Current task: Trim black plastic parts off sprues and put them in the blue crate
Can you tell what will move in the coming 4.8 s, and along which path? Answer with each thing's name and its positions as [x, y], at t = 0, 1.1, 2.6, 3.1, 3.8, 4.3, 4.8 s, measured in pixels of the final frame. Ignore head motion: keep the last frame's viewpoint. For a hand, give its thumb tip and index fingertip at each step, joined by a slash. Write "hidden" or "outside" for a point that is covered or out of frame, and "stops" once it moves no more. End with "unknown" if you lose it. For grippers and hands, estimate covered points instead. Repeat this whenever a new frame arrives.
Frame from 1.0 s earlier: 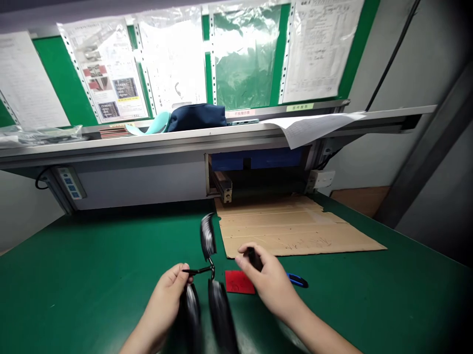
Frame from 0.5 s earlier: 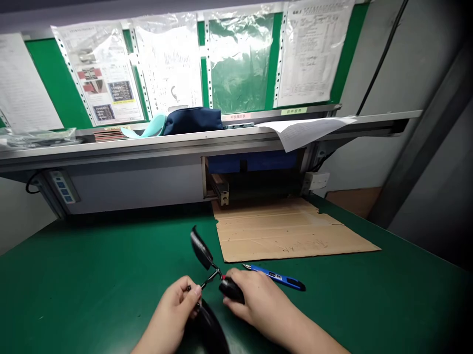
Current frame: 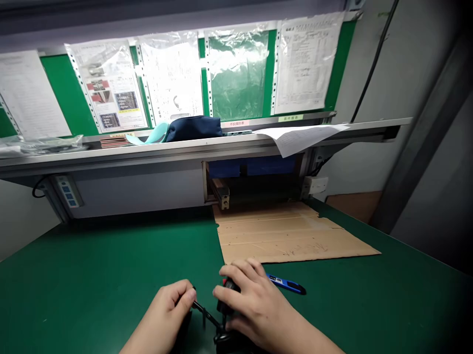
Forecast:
blue utility knife: [281, 282] [281, 282] hidden [253, 267] [236, 279] [239, 275] [241, 282]
black plastic sprue: [205, 314] [195, 287] hidden hidden hidden hidden hidden
pair of curved black plastic parts: hidden hidden hidden [187, 291] [204, 323] [206, 334] [205, 341]
left hand: [197, 285]/[188, 308] [205, 286]/[202, 287] unknown

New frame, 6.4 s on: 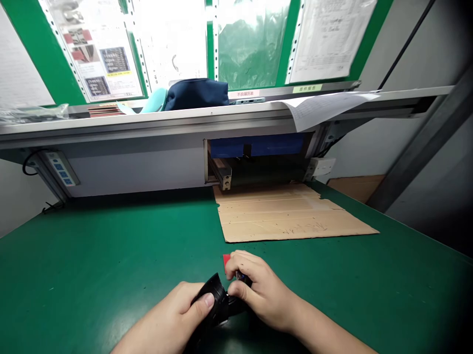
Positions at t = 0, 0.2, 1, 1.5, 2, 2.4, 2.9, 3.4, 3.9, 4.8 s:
blue utility knife: [244, 278] [247, 277] [255, 301] [245, 267] [245, 270] [248, 273] [253, 258] [255, 255] [254, 259] [256, 261]
pair of curved black plastic parts: [208, 307] [206, 300] [211, 304] [212, 307] [214, 307] [213, 307] [204, 287] [203, 289] [203, 292] [207, 290]
left hand: [212, 292]/[211, 310] [213, 284]/[213, 306] [221, 288]/[225, 307] [220, 297]/[221, 314] [226, 301]/[224, 325] [224, 298]/[222, 320] [209, 271]/[214, 273] [205, 267]/[212, 267] [207, 271]/[210, 265] [208, 275]/[214, 269]
right hand: [227, 285]/[232, 283] [229, 272]/[237, 280] [226, 303]/[226, 289] [240, 309]/[220, 272] [236, 301]/[222, 286] [235, 301]/[232, 302] [227, 294]/[230, 272] [219, 284]/[227, 266] [214, 282]/[230, 274] [246, 264]/[238, 262]

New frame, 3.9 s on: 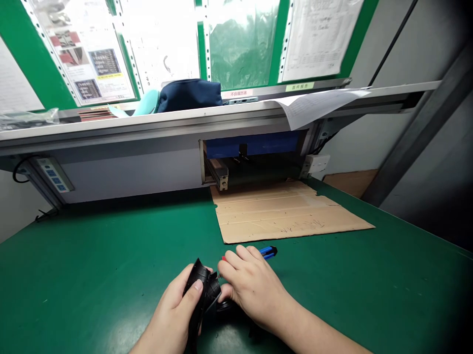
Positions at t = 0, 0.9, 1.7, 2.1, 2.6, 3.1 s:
blue utility knife: [253, 260] [254, 263] [246, 272] [268, 281] [271, 263] [249, 290]
pair of curved black plastic parts: [201, 297] [205, 294] [204, 293] [204, 305] stops
left hand: [204, 276]/[208, 268] [205, 279]/[212, 272] [207, 284]/[219, 276] [207, 290]/[219, 279] [204, 291]/[210, 307] [207, 293]/[207, 311]
right hand: [213, 285]/[229, 277] [244, 267]/[236, 264] [240, 272]/[241, 283] [224, 295]/[230, 282] [220, 294]/[234, 279] [223, 293]/[244, 301]

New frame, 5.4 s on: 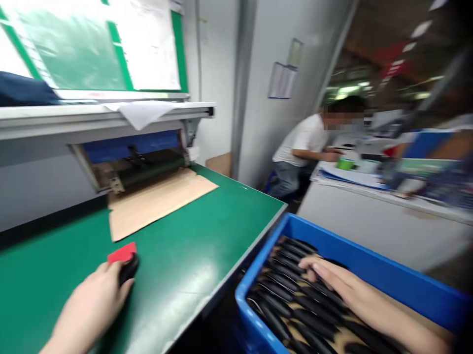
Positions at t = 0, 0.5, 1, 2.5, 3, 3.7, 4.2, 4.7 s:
blue utility knife: hidden [107, 236] [91, 241] [133, 236] [107, 244] [96, 244] [102, 245] [75, 255]
curved black plastic part: [127, 271] [26, 274] [36, 289] [11, 292] [62, 297] [21, 290] [19, 296] [20, 291]
curved black plastic part: [105, 291] [105, 291] [105, 291] [110, 284] [82, 293] [25, 311] [24, 315] [27, 308]
left hand: [125, 279]/[121, 273] [35, 273]/[40, 257] [42, 287]/[38, 276] [24, 278]/[29, 275] [76, 290]/[88, 287] [32, 284]/[38, 274] [34, 293]/[36, 278] [25, 292]/[31, 278]
right hand: [312, 263]/[299, 265] [58, 292]/[68, 258] [55, 269]/[77, 264] [120, 276]/[112, 261] [86, 262]/[76, 263] [45, 280]/[80, 270] [48, 278]/[90, 274] [42, 279]/[71, 275]

